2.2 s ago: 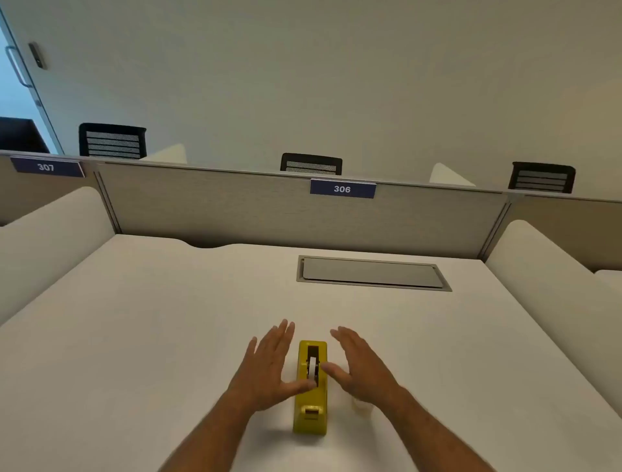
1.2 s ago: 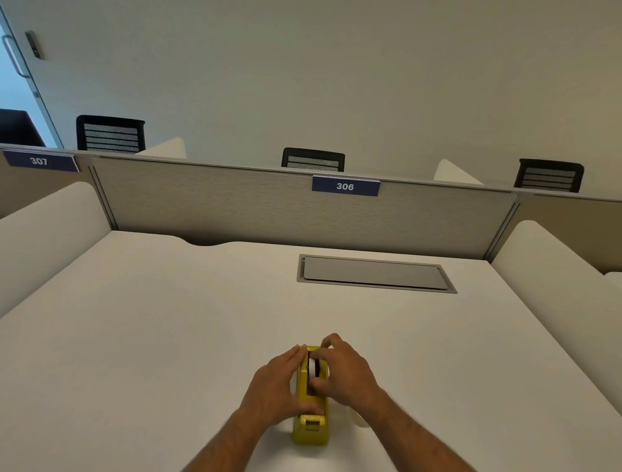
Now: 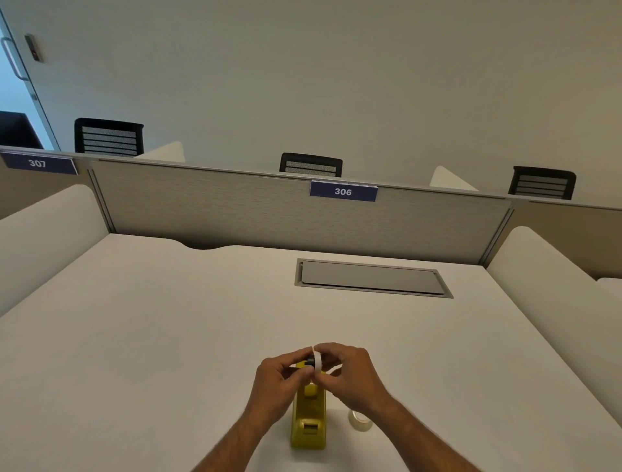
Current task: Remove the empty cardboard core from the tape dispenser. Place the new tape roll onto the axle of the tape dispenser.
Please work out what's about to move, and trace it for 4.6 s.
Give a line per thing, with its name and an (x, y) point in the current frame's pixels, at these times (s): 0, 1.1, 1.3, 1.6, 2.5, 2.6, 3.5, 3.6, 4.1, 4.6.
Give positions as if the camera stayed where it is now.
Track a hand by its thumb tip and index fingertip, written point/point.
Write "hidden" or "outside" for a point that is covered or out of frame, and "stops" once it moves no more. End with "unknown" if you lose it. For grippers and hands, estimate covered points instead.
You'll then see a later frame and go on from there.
empty white cardboard tape core: (317, 361) (328, 355) (329, 355) (328, 356) (346, 356) (357, 365) (367, 392) stops
black plastic axle: (312, 362) (329, 357) (329, 356) (328, 357) (318, 349) (317, 351) (316, 356) (316, 356) (317, 357) (321, 361)
new roll of clear tape: (361, 418) (361, 418) (361, 418) (361, 418) (361, 418) (361, 418) (361, 418) (361, 418) (358, 410) (344, 369)
left hand: (309, 369)/(314, 347) (329, 362)/(331, 341) (329, 362)/(336, 343) (326, 362)/(329, 341) (325, 357)/(318, 341) (323, 358)/(317, 341) (322, 363)/(319, 347) (322, 362)/(319, 347) (323, 362)/(319, 348) (327, 364)/(324, 351)
right hand: (309, 373)/(309, 350) (326, 359)/(325, 344) (327, 358)/(325, 344) (325, 359)/(325, 346) (349, 358)/(347, 350) (362, 366)/(355, 361) (355, 412)/(349, 383) (358, 431)/(344, 389) (354, 423)/(341, 387) (338, 356)/(337, 344)

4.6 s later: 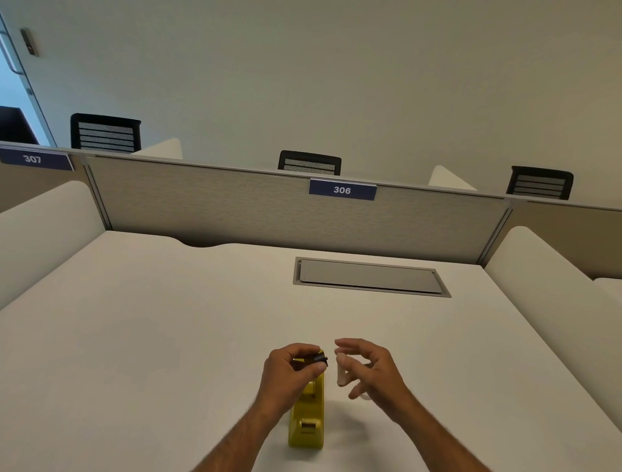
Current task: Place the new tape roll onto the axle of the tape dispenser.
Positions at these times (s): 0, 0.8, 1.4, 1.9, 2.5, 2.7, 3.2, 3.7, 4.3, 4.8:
black plastic axle: (319, 360) (324, 360) (325, 361) (323, 363) (319, 361) (316, 363) (312, 365) (311, 367) stops
new roll of clear tape: (342, 369) (334, 364) (332, 362) (328, 363) (315, 363) (310, 364) (307, 365) (306, 368) stops
left hand: (326, 363)/(322, 350) (323, 365)/(324, 348) (324, 367)/(326, 350) (322, 369)/(325, 351) (315, 366)/(317, 352) (311, 369)/(312, 355) (308, 373)/(309, 355) (305, 371)/(299, 331) (305, 374)/(294, 327) (309, 373)/(294, 326)
right hand: (337, 356)/(336, 343) (332, 363)/(331, 354) (332, 360)/(329, 348) (326, 364)/(329, 351) (318, 375)/(317, 350) (313, 374)/(309, 352) (310, 374)/(307, 356) (309, 373)/(311, 359) (309, 374)/(310, 365) (308, 375)/(312, 367)

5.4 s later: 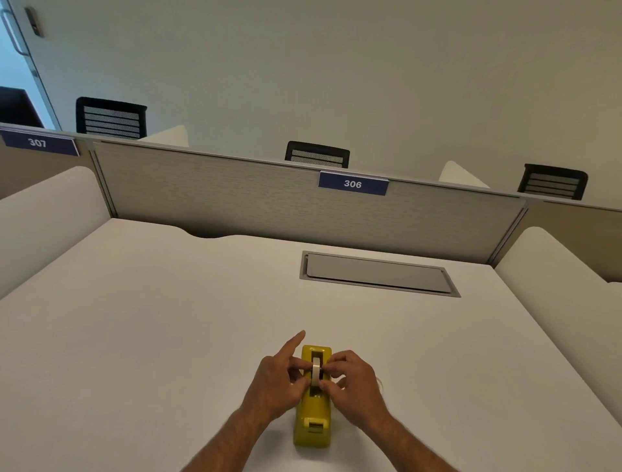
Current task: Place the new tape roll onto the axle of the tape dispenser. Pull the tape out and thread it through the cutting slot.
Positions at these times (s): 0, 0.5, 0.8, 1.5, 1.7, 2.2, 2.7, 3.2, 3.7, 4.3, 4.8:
left hand: (315, 380)/(305, 331) (324, 383)/(313, 344) (323, 383)/(318, 349) (323, 393)/(320, 360) (324, 388)/(320, 359) (327, 389)/(321, 357) (325, 389)/(321, 357) stops
right hand: (316, 379)/(318, 366) (316, 373)/(312, 355) (312, 375)/(310, 362) (315, 369)/(313, 361) (316, 365)/(313, 363) (309, 381)/(311, 367) (312, 372)/(310, 367) (312, 378)/(315, 363) (313, 371)/(311, 364) (314, 366)/(312, 363) (311, 381)/(313, 364)

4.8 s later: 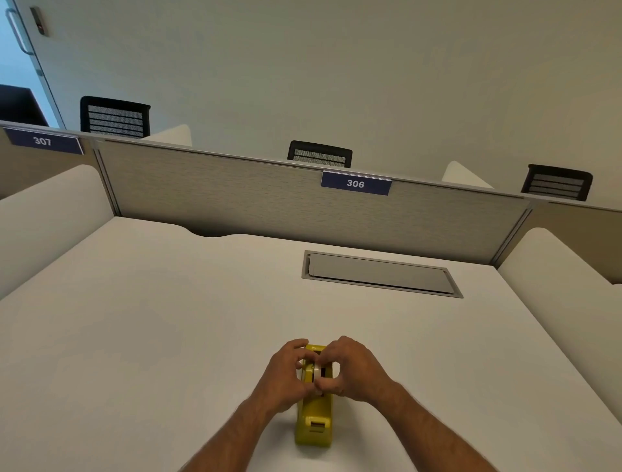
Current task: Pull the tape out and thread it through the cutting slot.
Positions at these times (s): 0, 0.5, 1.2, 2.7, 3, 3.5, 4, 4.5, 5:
right hand: (313, 380)/(315, 363) (315, 372)/(314, 366) (312, 380)/(314, 360) (314, 371)/(313, 361) (313, 374)/(314, 366) (314, 372)/(315, 359) (316, 368)/(315, 363) (315, 362)/(314, 361) (312, 377)/(314, 365)

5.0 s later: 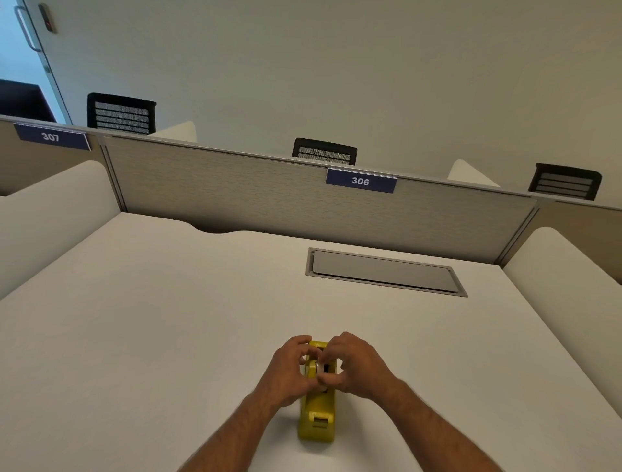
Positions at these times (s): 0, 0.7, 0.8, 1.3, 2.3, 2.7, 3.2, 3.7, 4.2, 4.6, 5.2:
left hand: (332, 386)/(324, 353) (330, 388)/(324, 355) (330, 387)/(324, 354) (328, 387)/(321, 352) (330, 388)/(319, 351) (328, 391)/(322, 350) (320, 405)/(315, 338) stops
right hand: (316, 373)/(318, 362) (316, 367)/(317, 363) (316, 366)/(317, 362) (319, 357)/(324, 357) (318, 351)/(322, 343) (321, 355)/(323, 347) (319, 380)/(326, 375) (316, 400)/(323, 392) (320, 427)/(320, 410) (317, 441)/(318, 422) outside/(317, 453)

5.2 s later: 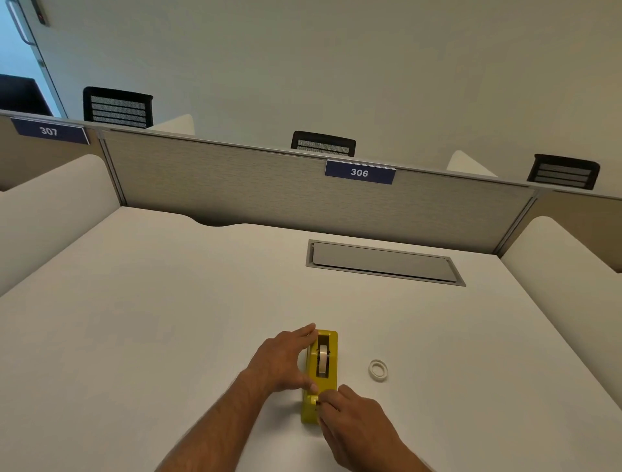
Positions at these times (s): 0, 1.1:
left hand: (321, 388)/(316, 327) (314, 369)/(314, 323)
right hand: (320, 462)/(320, 435) (321, 425)/(335, 422)

